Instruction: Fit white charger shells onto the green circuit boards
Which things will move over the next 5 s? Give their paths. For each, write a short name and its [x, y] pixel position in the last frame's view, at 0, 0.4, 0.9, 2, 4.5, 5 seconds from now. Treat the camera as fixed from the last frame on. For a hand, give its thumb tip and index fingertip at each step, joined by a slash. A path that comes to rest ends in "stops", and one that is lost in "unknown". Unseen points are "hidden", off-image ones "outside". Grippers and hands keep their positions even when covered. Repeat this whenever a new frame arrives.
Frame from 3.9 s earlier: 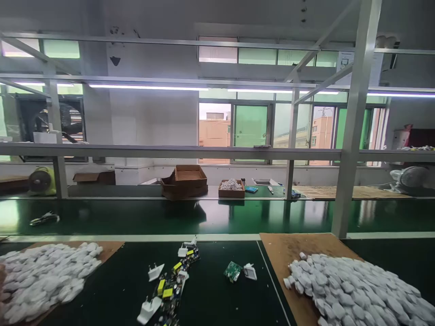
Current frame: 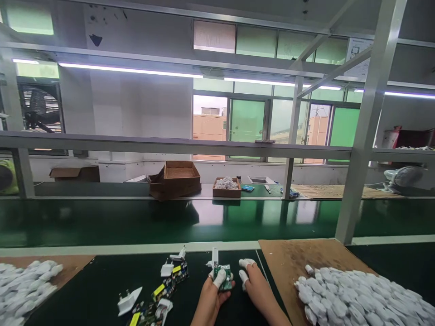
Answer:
green circuit board with white plug: [223, 276] [228, 279] [229, 275] [226, 277] [216, 273] [223, 266]
left hand: [225, 272]/[223, 270] [232, 271]/[229, 267] [229, 270]/[229, 266] [236, 285]/[229, 272] [208, 270]/[211, 265] [221, 270]/[220, 263]
right hand: [243, 275]/[238, 267] [234, 275]/[226, 270] [227, 271]/[223, 269] [232, 266]/[226, 278] unknown

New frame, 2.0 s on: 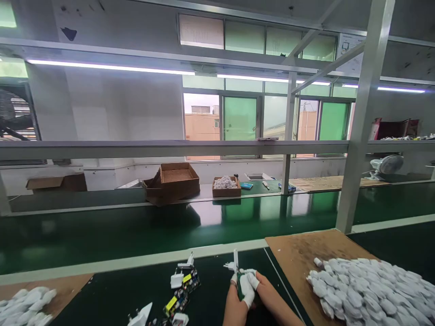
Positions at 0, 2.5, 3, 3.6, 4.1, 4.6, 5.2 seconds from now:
green circuit board with white plug: [239, 279] [216, 315] [227, 295] [240, 281] [257, 281] [252, 282] [258, 280]
left hand: [254, 288]/[243, 275] [222, 276]/[224, 269] [235, 273]/[233, 266] [251, 284]/[246, 272] [249, 289]/[248, 272] [241, 273]/[239, 267] [241, 272]/[241, 272]

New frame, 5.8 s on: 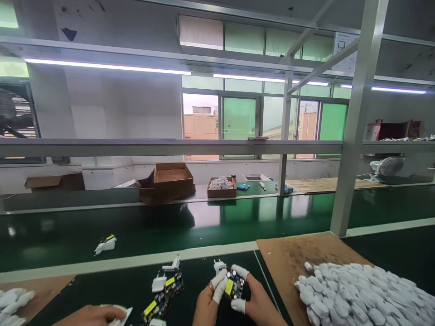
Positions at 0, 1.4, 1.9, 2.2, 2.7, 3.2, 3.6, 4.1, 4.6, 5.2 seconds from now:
green circuit board with white plug: [233, 284] [109, 255] stops
green circuit board with white plug: [173, 283] [179, 285] [236, 291] [231, 289] [231, 283] [231, 285] [232, 285] [231, 289] [228, 283] [230, 286]
right hand: [237, 306]/[230, 268] [178, 313]/[176, 287] [239, 310]/[235, 276] [306, 293]/[302, 283] [317, 281]/[308, 280] [310, 272]/[300, 270] [305, 294]/[293, 289] [247, 281]/[241, 265] [240, 298]/[230, 285] [234, 323]/[235, 269]

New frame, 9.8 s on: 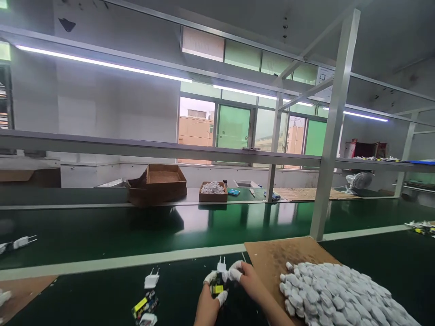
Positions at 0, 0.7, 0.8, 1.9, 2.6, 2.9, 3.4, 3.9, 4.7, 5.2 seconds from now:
green circuit board with white plug: [217, 284] [222, 275] [221, 275] [237, 269] [237, 271] [237, 268] [243, 266] [235, 269] [194, 230] [194, 230]
green circuit board with white plug: [145, 304] [145, 304] [145, 304] [145, 304] [145, 304] [145, 304] [145, 304] [145, 304] [143, 306] [189, 263]
left hand: [225, 293]/[218, 277] [223, 289]/[216, 274] [224, 288]/[214, 274] [213, 277]/[214, 273] [219, 281]/[220, 280] [214, 277]/[220, 275] [217, 277]/[219, 276] [210, 278]/[214, 275] unknown
right hand: [231, 269]/[229, 276] [236, 270]/[230, 269] [239, 280]/[233, 279] [230, 296]/[226, 284] [227, 294]/[225, 279] [225, 290]/[226, 280] [227, 292]/[224, 271] [226, 291]/[225, 274] [157, 299]/[153, 268] [187, 257]/[183, 255]

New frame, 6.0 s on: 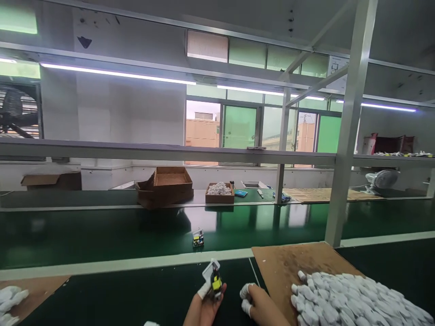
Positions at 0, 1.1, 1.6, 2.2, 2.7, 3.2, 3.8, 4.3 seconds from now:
green circuit board with white plug: [215, 282] [227, 290] [227, 293] [230, 298] [230, 298] [231, 303] [234, 299] [225, 290]
left hand: [213, 283]/[214, 275] [231, 287]/[228, 284] [229, 288]/[228, 288] [240, 303]/[234, 290] [241, 309]/[237, 290] [231, 288]/[232, 290] [235, 291]/[235, 287] [226, 283]/[226, 283]
right hand: [248, 305]/[241, 301] [231, 307]/[229, 274] [228, 316]/[223, 282] [230, 285]/[225, 292] [232, 288]/[225, 293] [228, 305]/[226, 293] [233, 284]/[227, 293] [237, 298]/[234, 284]

